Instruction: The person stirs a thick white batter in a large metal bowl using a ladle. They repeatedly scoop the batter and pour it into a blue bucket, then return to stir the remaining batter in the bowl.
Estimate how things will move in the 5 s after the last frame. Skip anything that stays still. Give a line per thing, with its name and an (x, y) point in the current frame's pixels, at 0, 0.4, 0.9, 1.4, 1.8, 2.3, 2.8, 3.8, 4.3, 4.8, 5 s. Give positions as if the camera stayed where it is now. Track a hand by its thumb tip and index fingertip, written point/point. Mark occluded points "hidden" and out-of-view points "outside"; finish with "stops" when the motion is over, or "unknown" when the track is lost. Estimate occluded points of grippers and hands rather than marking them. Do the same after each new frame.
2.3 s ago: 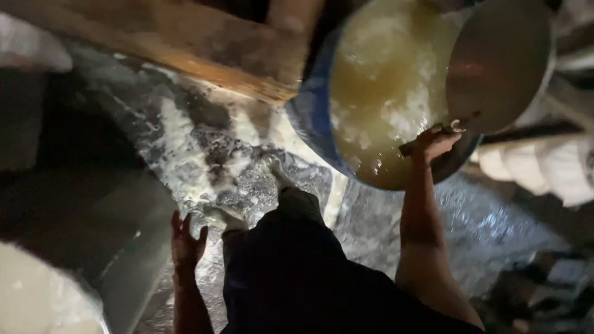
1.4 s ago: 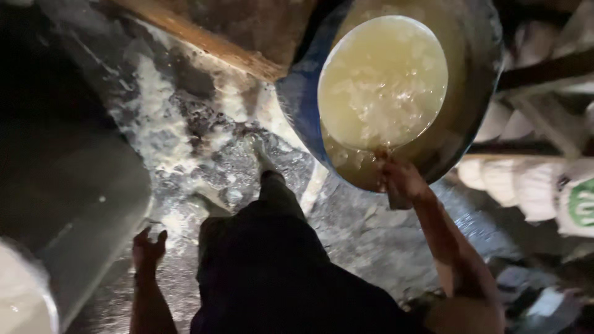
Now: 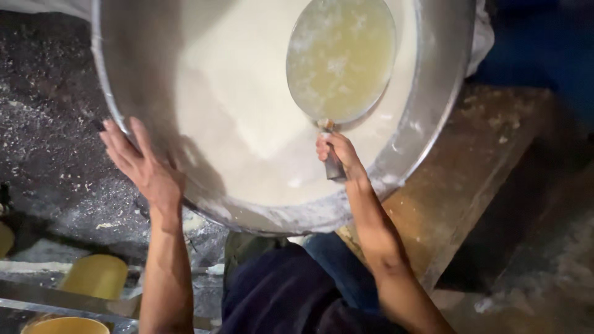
large metal ladle: (340, 63) (326, 46) (405, 94) outside outside (333, 328) outside (389, 158) (300, 48) (327, 59) (352, 81)
left hand: (171, 143)/(133, 124) (179, 141)/(146, 114) (177, 123)/(134, 88) (165, 70)/(119, 33) (216, 212)/(202, 193) (254, 211)/(258, 191) (229, 208)/(222, 183) (125, 136)/(53, 107) (129, 146)/(62, 128) (134, 138)/(76, 112) (130, 123)/(74, 96)
right hand: (324, 136)/(324, 141) (316, 113)/(317, 118) (372, 152)/(376, 150) (449, 325)/(452, 320) outside (305, 332)/(300, 329) outside (357, 228)/(356, 230) (299, 124)/(300, 126) (324, 123)/(326, 129) (348, 131)/(348, 133)

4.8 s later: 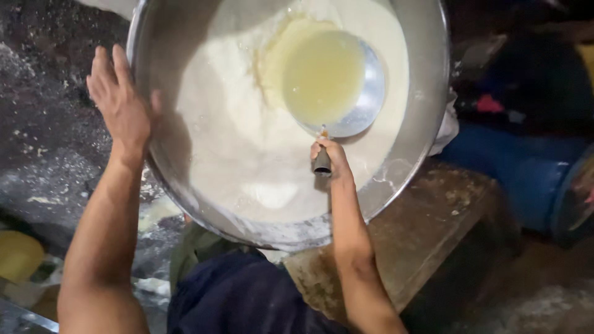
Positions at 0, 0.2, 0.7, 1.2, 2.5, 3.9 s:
large metal ladle: (334, 86) (349, 110) (534, 169) (379, 134) (267, 23) (289, 163)
left hand: (154, 97)/(113, 53) (151, 84)/(111, 39) (137, 72)/(98, 34) (157, 83)/(118, 44) (156, 93)/(113, 51) (154, 87)/(119, 48)
right hand: (318, 138)/(319, 144) (336, 151)/(335, 153) (434, 228)/(441, 227) (324, 192)/(338, 189) (265, 90)/(280, 86) (291, 202)/(295, 197)

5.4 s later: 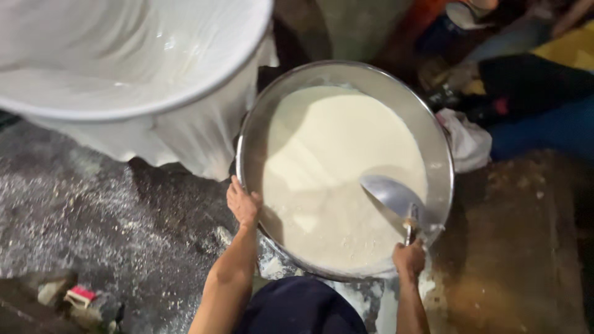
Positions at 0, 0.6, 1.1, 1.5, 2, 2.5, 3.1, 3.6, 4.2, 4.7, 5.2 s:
large metal ladle: (394, 199) (336, 205) (313, 167) (321, 120) (309, 150) (335, 197) (374, 229) (404, 220) (419, 181) (412, 200) (398, 217)
right hand: (401, 242)/(415, 241) (351, 256)/(361, 251) (332, 223)/(335, 221) (328, 173)/(338, 170) (322, 190)/(328, 185) (351, 232)/(356, 226) (398, 264)/(400, 257) (438, 263)/(441, 254) (402, 223)/(415, 227) (390, 230)/(397, 236) (372, 233)/(373, 236)

